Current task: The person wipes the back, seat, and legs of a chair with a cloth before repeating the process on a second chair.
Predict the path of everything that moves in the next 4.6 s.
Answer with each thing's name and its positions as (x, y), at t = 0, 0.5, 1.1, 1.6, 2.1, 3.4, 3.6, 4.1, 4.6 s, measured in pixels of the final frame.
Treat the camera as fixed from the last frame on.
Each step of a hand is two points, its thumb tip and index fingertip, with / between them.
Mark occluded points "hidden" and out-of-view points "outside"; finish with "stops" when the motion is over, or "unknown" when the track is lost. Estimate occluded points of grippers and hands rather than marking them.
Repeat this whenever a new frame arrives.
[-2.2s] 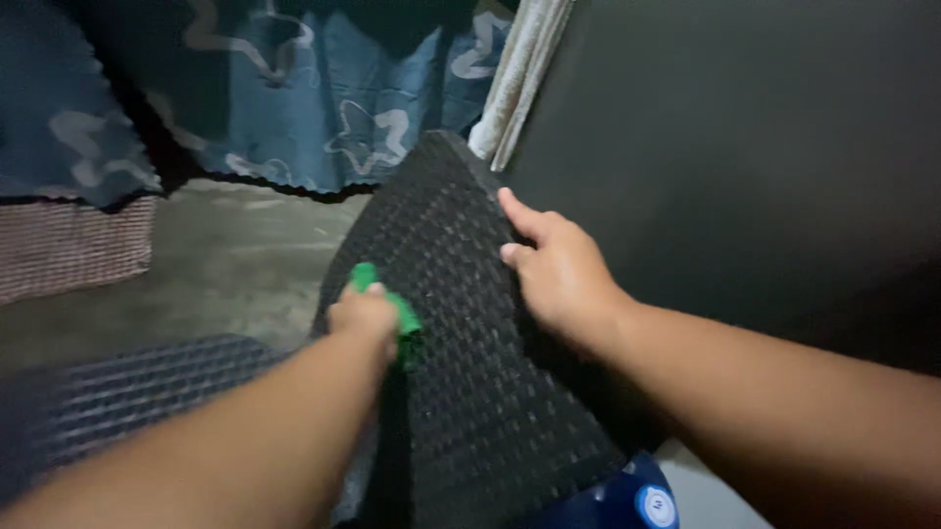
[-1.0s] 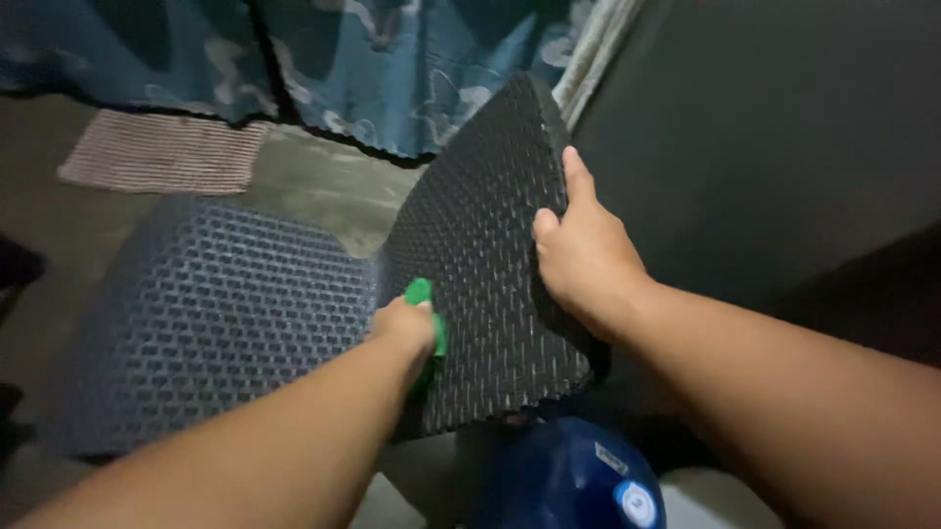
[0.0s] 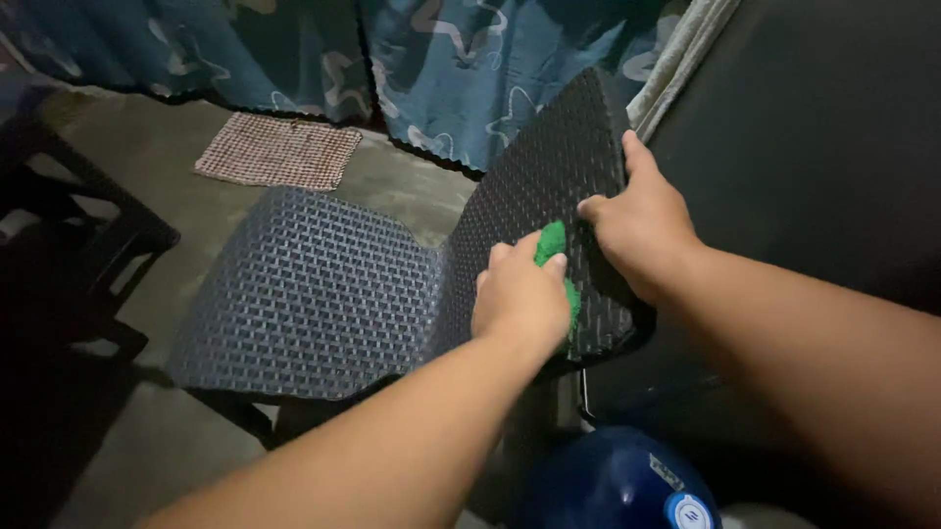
green cloth: (559, 276) (491, 315) (549, 174) (489, 302) (609, 213) (612, 189) (608, 131) (655, 150) (409, 49)
black woven plastic chair: (441, 294) (446, 252) (531, 135) (472, 113) (483, 191) (391, 88) (391, 88) (423, 159) (189, 195)
left hand: (551, 269)/(537, 250) (489, 297)/(478, 290) (552, 165)/(542, 147) (487, 271)/(481, 282) (623, 232)/(623, 186) (579, 201)/(595, 182) (635, 8)/(667, 74) (598, 239)/(537, 136) (278, 172)/(315, 94)
right hand: (588, 207)/(635, 132) (591, 200)/(652, 147) (628, 186)/(663, 160) (630, 181)/(656, 161) (663, 157)/(638, 167) (655, 118)/(643, 179) (662, 36)/(636, 73) (670, 126)/(679, 92) (401, 31)/outside

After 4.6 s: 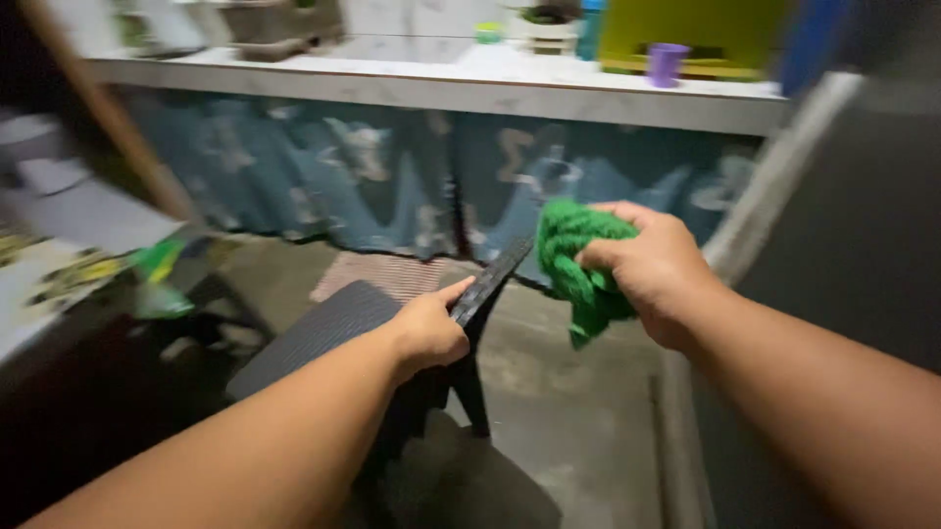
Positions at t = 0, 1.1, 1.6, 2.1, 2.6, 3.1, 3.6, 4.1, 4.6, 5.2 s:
green cloth: (582, 264) (333, 285) (433, 245) (339, 278) (426, 244) (432, 239) (345, 280) (464, 238) (480, 236) (328, 184)
black woven plastic chair: (404, 375) (239, 370) (249, 361) (274, 363) (264, 356) (267, 357) (269, 366) (304, 348) (371, 276) (305, 308)
left hand: (457, 346)/(479, 279) (328, 359)/(342, 351) (323, 355)/(367, 320) (339, 353)/(354, 348) (328, 350)/(373, 314) (335, 347)/(379, 315) (340, 351)/(344, 347) (338, 348)/(382, 310) (443, 252)/(442, 253) (292, 212)/(274, 198)
right hand: (580, 256)/(572, 216) (316, 309)/(345, 297) (418, 229)/(446, 242) (332, 302)/(343, 280) (418, 234)/(437, 242) (426, 235)/(445, 234) (348, 292)/(360, 275) (453, 220)/(456, 225) (471, 216)/(465, 221) (320, 179)/(319, 183)

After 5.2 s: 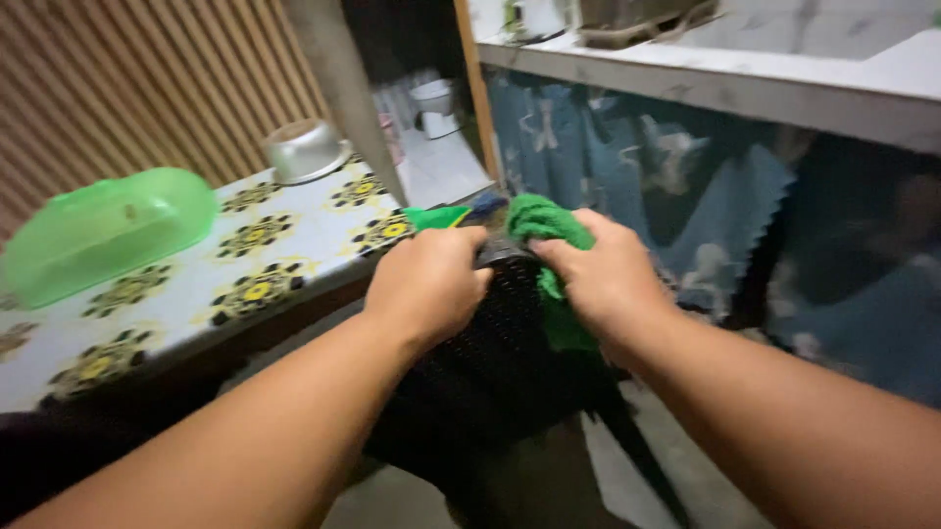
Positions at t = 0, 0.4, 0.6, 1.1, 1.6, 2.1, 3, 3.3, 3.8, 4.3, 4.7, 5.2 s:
green cloth: (548, 250) (498, 319) (487, 325) (458, 310) (532, 376) (383, 274) (685, 456) (443, 413) (758, 504) (449, 443) (669, 480) (447, 443)
black woven plastic chair: (485, 360) (386, 394) (380, 393) (381, 402) (396, 423) (425, 416) (468, 461) (448, 480) (469, 463) (442, 480) (462, 468) (442, 481)
left hand: (492, 276)/(486, 252) (333, 327)/(320, 310) (331, 319)/(322, 303) (343, 323)/(332, 310) (327, 353)/(316, 345) (416, 335)/(414, 321) (428, 434)/(474, 405) (431, 438)/(447, 427) (427, 437)/(468, 411) (427, 441)/(452, 425) (423, 437)/(464, 416) (430, 440)/(445, 432)
right hand: (540, 244)/(541, 245) (490, 316)/(492, 319) (469, 304)/(468, 308) (455, 294)/(464, 292) (508, 352)/(509, 352) (383, 286)/(391, 270) (668, 446)/(689, 430) (448, 471)/(443, 402) (740, 515)/(770, 455) (472, 517)/(441, 417) (669, 519)/(672, 446) (456, 526)/(440, 425)

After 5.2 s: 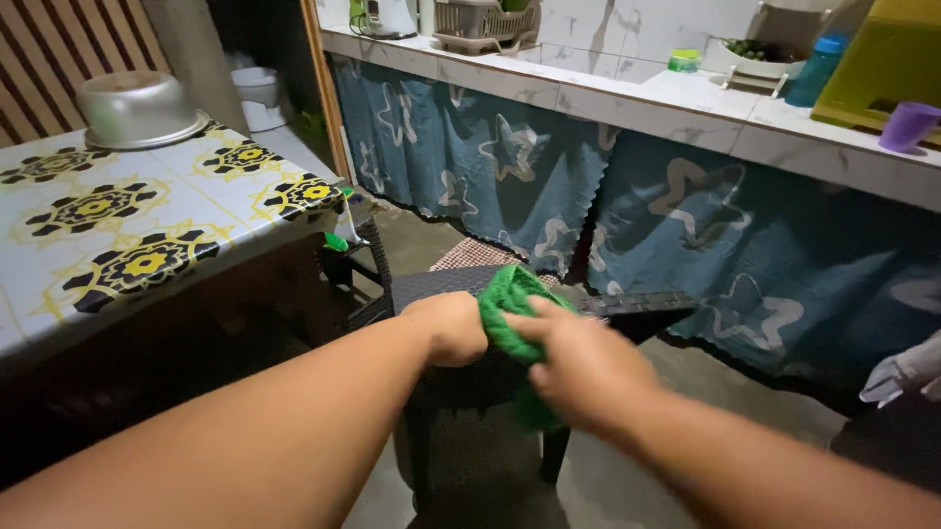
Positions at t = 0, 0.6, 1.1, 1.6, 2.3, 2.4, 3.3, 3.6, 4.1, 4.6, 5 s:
green cloth: (515, 317) (676, 320) (523, 348) (472, 289) (457, 316) (428, 349) (481, 315) (437, 318) (442, 325) (440, 349) (436, 314)
black woven plastic chair: (485, 375) (490, 362) (467, 366) (467, 366) (482, 357) (484, 361) (495, 365) (491, 362) (535, 375) (493, 353) (514, 377)
left hand: (471, 340)/(471, 339) (466, 339)/(482, 324) (469, 328)/(498, 313) (474, 222)/(481, 208) (456, 344)/(452, 316) (443, 335)/(432, 314) (483, 345)/(480, 319) (448, 329)/(436, 313) (561, 325)/(556, 293) (453, 315)/(441, 306) (556, 294)/(540, 291)
right hand: (543, 375)/(499, 309) (681, 321)/(670, 289) (539, 346)/(517, 332) (552, 239)/(554, 257) (567, 343)/(558, 307) (563, 345)/(552, 308) (561, 346)/(569, 315) (557, 342)/(567, 313) (558, 330)/(553, 302) (560, 334)/(568, 308) (558, 332)/(550, 302)

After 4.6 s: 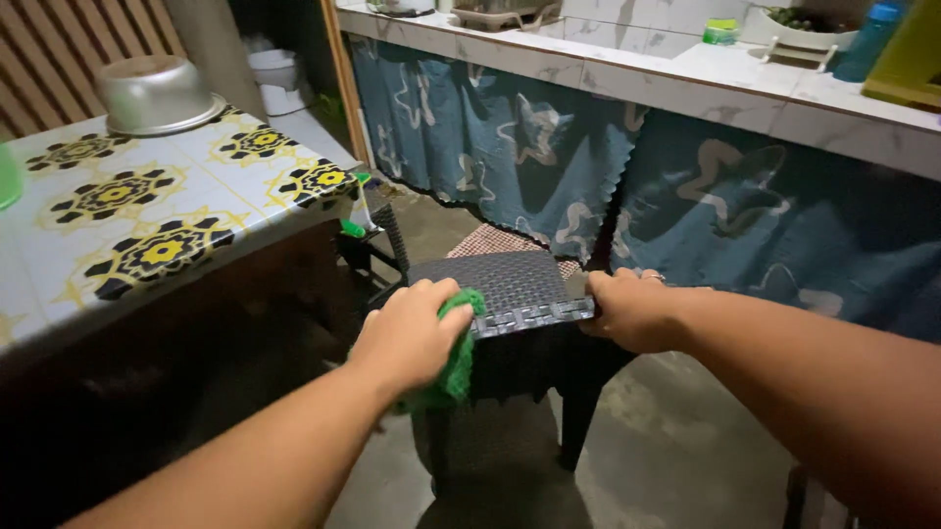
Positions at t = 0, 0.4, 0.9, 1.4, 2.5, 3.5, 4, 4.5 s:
green cloth: (456, 345) (452, 309) (454, 350) (430, 321) (616, 181) (529, 376) (367, 372) (373, 387)
black woven plastic chair: (512, 350) (533, 375) (511, 360) (538, 377) (587, 337) (536, 393) (461, 434) (413, 453)
left hand: (470, 311)/(457, 301) (579, 290)/(562, 286) (457, 327)/(449, 314) (578, 295)/(567, 284) (603, 134)/(613, 130) (335, 326)/(239, 334) (252, 307)/(215, 309) (238, 314)/(197, 310)
right hand: (583, 330)/(591, 303) (580, 328)/(572, 296) (589, 332)/(596, 300) (588, 328)/(592, 295) (624, 170)/(603, 136) (535, 382)/(523, 378) (361, 383)/(348, 375) (350, 379)/(361, 387)

